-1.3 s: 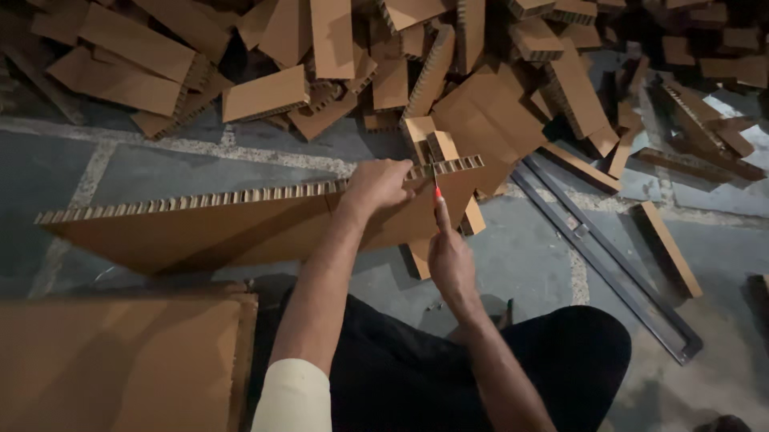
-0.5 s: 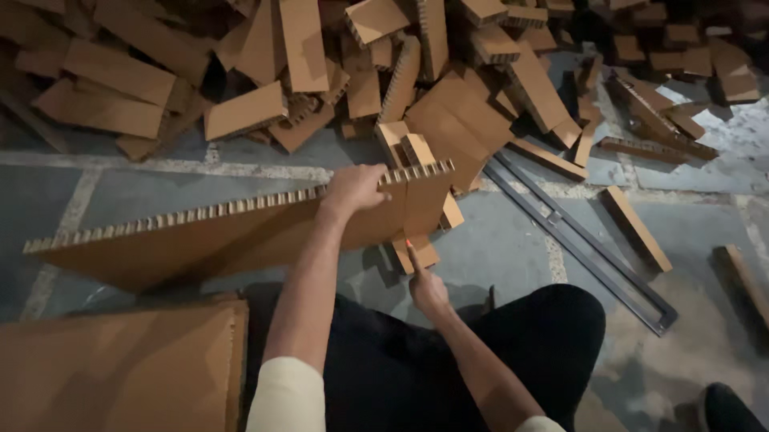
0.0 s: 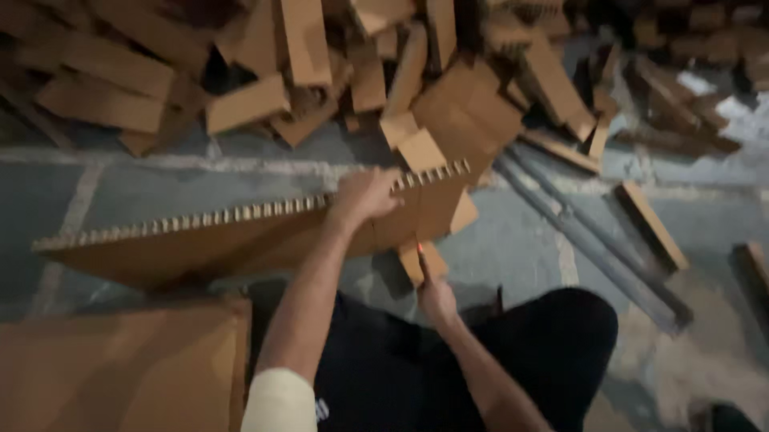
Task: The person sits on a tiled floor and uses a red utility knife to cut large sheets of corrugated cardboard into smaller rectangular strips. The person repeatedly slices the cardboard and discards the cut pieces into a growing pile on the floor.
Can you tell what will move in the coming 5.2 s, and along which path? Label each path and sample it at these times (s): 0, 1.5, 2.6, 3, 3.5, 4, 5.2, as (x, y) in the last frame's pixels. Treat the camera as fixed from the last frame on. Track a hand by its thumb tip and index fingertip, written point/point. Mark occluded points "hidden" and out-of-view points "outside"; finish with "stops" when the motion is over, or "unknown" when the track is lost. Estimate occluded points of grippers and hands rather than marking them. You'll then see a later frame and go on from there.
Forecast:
red utility knife: (421, 251) (478, 193) (426, 201) (422, 212) (441, 245) (437, 199) (444, 237)
honeycomb cardboard sheet: (255, 238) (219, 246) (279, 230) (279, 232) (252, 239) (297, 227) (280, 227)
cardboard strip: hidden hidden hidden hidden (436, 158) (432, 100) (432, 100)
left hand: (401, 203)/(392, 181) (384, 212)/(377, 189) (401, 196)/(389, 176) (401, 197)/(390, 177) (383, 200)/(373, 178) (392, 196)/(386, 177) (378, 197)/(372, 171)
right hand: (424, 285)/(424, 250) (488, 220)/(476, 187) (428, 239)/(431, 200) (425, 256)/(425, 217) (450, 255)/(454, 223) (439, 239)/(447, 201) (453, 256)/(456, 222)

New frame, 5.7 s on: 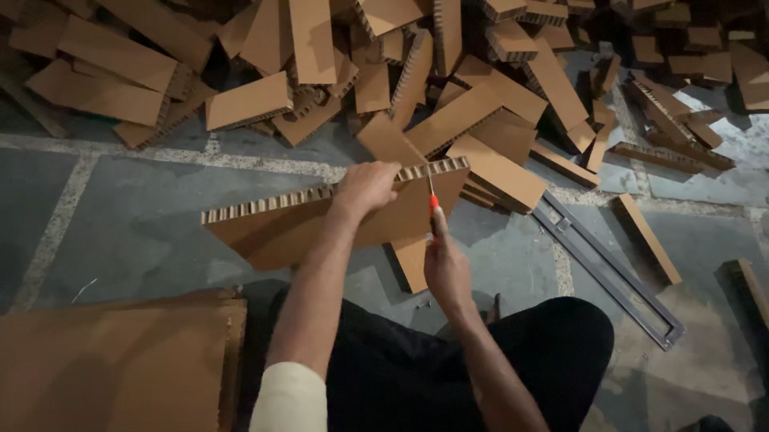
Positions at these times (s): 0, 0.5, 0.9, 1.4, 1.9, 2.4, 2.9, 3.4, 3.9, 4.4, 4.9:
red utility knife: (435, 204) (430, 198) (417, 248) (519, 223) (420, 205) (408, 210) (429, 251) (442, 216) (430, 200) (413, 252) (481, 220)
honeycomb cardboard sheet: (327, 218) (330, 221) (330, 220) (308, 234) (358, 221) (352, 218) (327, 227) (389, 211) (395, 210) (393, 214) (372, 214)
cardboard strip: hidden hidden hidden hidden hidden hidden (417, 170) (436, 111) stops
left hand: (393, 197)/(393, 179) (400, 198)/(394, 177) (398, 195)/(390, 175) (340, 214)/(332, 189) (388, 199)/(383, 180) (382, 199)/(377, 176) (367, 205)/(358, 183) (391, 205)/(387, 188) (399, 196)/(394, 180) stops
right hand: (433, 244)/(444, 207) (431, 238)/(436, 197) (423, 275)/(421, 239) (492, 248)/(513, 218) (420, 245)/(426, 207) (412, 253)/(414, 214) (433, 269)/(433, 239) (436, 254)/(453, 219) (429, 241)/(437, 200) (421, 284)/(416, 250) (471, 250)/(489, 216)

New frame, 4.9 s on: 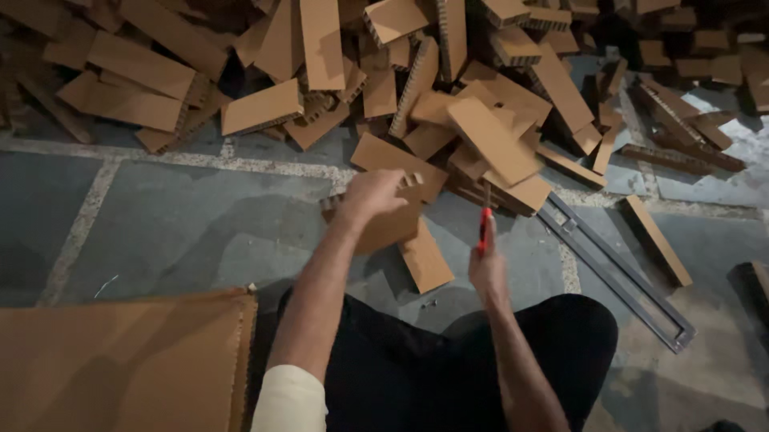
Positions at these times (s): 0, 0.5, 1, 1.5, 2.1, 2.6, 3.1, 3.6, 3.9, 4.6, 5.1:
red utility knife: (485, 223) (442, 209) (433, 199) (415, 253) (424, 297) (427, 298) (432, 293) (431, 326) stops
honeycomb cardboard sheet: (379, 216) (415, 206) (412, 204) (412, 204) (354, 233) (361, 254) (355, 266) (351, 278) (350, 287) stops
cardboard strip: (442, 109) (442, 109) (442, 109) (442, 109) (442, 109) (442, 109) (442, 109) (442, 109) (442, 109) outside hidden
cardboard strip: (493, 140) (504, 139) (504, 139) (504, 139) (504, 139) (504, 139) (504, 139) (498, 132) (479, 157) hidden hidden
cardboard strip: hidden hidden hidden hidden (419, 176) (419, 176) (419, 176) (419, 176) (419, 176) (419, 176) (385, 191)
left hand: (406, 202)/(400, 180) (399, 203)/(396, 182) (400, 200)/(395, 179) (397, 199)/(393, 180) (324, 225)/(310, 212) (318, 236)/(311, 232) (305, 232)/(307, 228) (306, 243)/(310, 250) (308, 256)/(316, 260) (307, 249)/(317, 252) (309, 245)/(320, 253)
right hand: (476, 252)/(493, 219) (440, 248)/(451, 211) (433, 237)/(440, 199) (422, 279)/(419, 251) (435, 313)/(435, 301) (435, 308)/(440, 299) (442, 301)/(447, 294) (488, 152)/(502, 113) (478, 155)/(489, 125) (460, 147)/(481, 121) (391, 194)/(415, 173)

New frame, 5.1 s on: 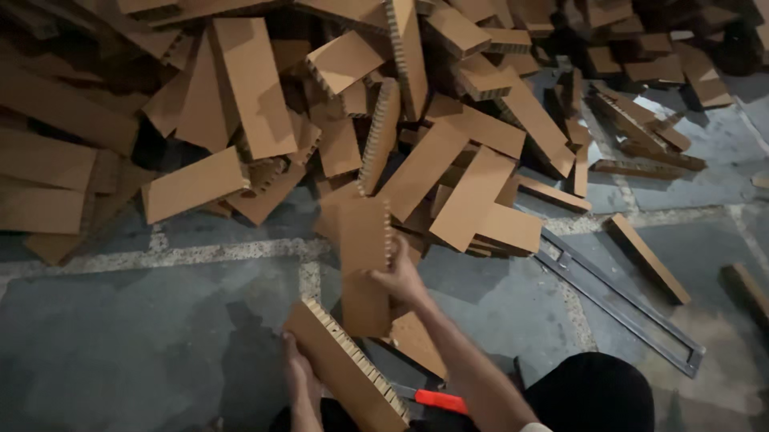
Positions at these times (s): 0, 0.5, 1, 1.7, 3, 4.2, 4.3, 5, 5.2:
red utility knife: (435, 400) (435, 400) (435, 400) (435, 400) (435, 400) outside outside (358, 301) (443, 296)
honeycomb cardboard sheet: (345, 367) (343, 364) (355, 368) (315, 310) hidden hidden hidden hidden hidden
cardboard strip: (472, 198) (457, 194) (420, 211) (408, 168) stops
left hand: (284, 334)/(297, 335) (286, 330)/(296, 324) (292, 329)/(293, 322) (301, 243)/(285, 226) (350, 338)/(325, 319) outside outside outside (311, 429)/(293, 382)
right hand: (372, 267)/(395, 235) (459, 202)/(475, 200) (419, 211)/(443, 193) (413, 359)/(378, 301) (463, 287)/(469, 255) outside outside (352, 313)/(347, 307) (430, 298)/(427, 295)

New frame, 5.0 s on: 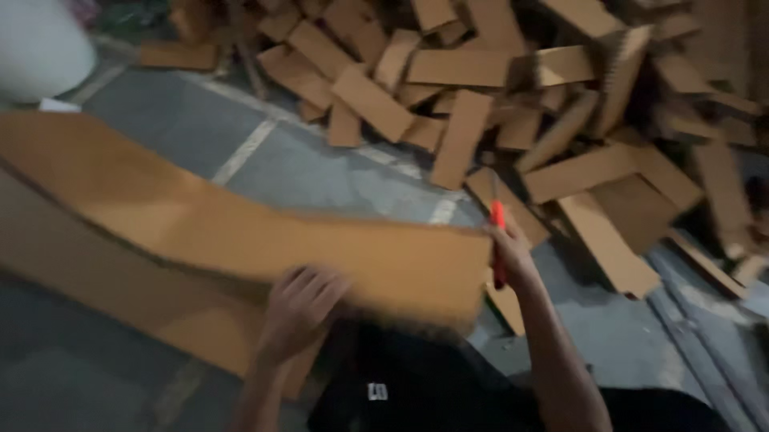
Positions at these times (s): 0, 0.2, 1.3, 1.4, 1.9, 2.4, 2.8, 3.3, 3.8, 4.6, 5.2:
red utility knife: (497, 222) (566, 266) (591, 232) (589, 222) (573, 271) (586, 247) (605, 235) (556, 238) (544, 243) (576, 329) (536, 257)
long honeycomb cardboard sheet: (246, 238) (321, 212) (376, 175) (376, 177) (379, 168) (391, 158) (390, 161) (374, 163) (364, 159) (358, 165) (327, 214)
left hand: (347, 297)/(347, 276) (448, 249)/(450, 218) (526, 263)/(528, 236) (528, 255)/(533, 228) (520, 242)/(512, 218) (538, 243)/(532, 217) (534, 242)/(529, 213) (536, 232)/(532, 205) (534, 232)/(529, 205) (514, 247)/(511, 220) (483, 312)/(484, 295)
right hand: (485, 234)/(480, 233) (548, 267)/(546, 267) (569, 235)/(564, 232) (568, 230)/(570, 223) (548, 287)/(571, 269) (581, 263)/(598, 249) (582, 251)/(611, 238) (528, 276)/(550, 245) (524, 281)/(541, 250) (561, 360)/(570, 342) (559, 286)/(546, 251)

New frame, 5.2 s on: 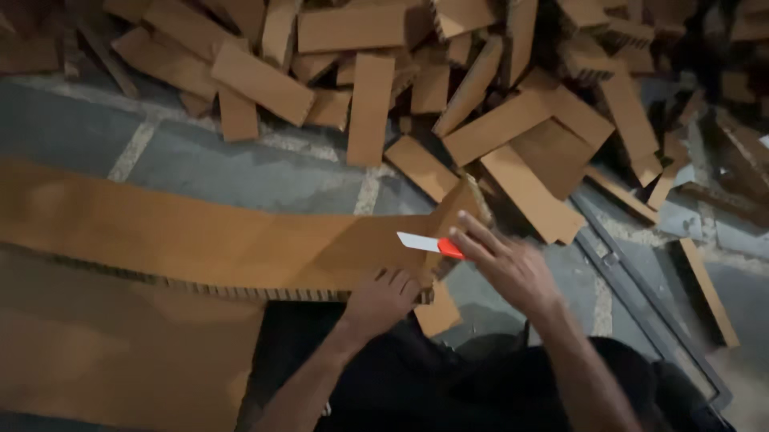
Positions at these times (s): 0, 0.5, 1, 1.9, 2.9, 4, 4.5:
red utility knife: (448, 247) (594, 285) (583, 302) (527, 306) (487, 288) (503, 247) (484, 256)
long honeycomb cardboard sheet: (210, 242) (224, 249) (234, 246) (229, 215) (237, 237) (229, 226) (172, 203)
wide cardboard piece: (457, 222) (513, 237) (508, 226) (481, 235) (492, 277) stops
left hand: (414, 301)/(412, 285) (396, 317)/(387, 313) (411, 359)/(394, 333) (454, 261)/(409, 210) (388, 314)/(398, 298) (372, 291)/(395, 274) (236, 288)/(259, 260)
right hand: (483, 260)/(465, 229) (564, 294)/(577, 274) (553, 294)/(569, 280) (505, 300)/(508, 293) (463, 292)/(465, 280) (495, 255)/(503, 245) (478, 273)/(491, 266)

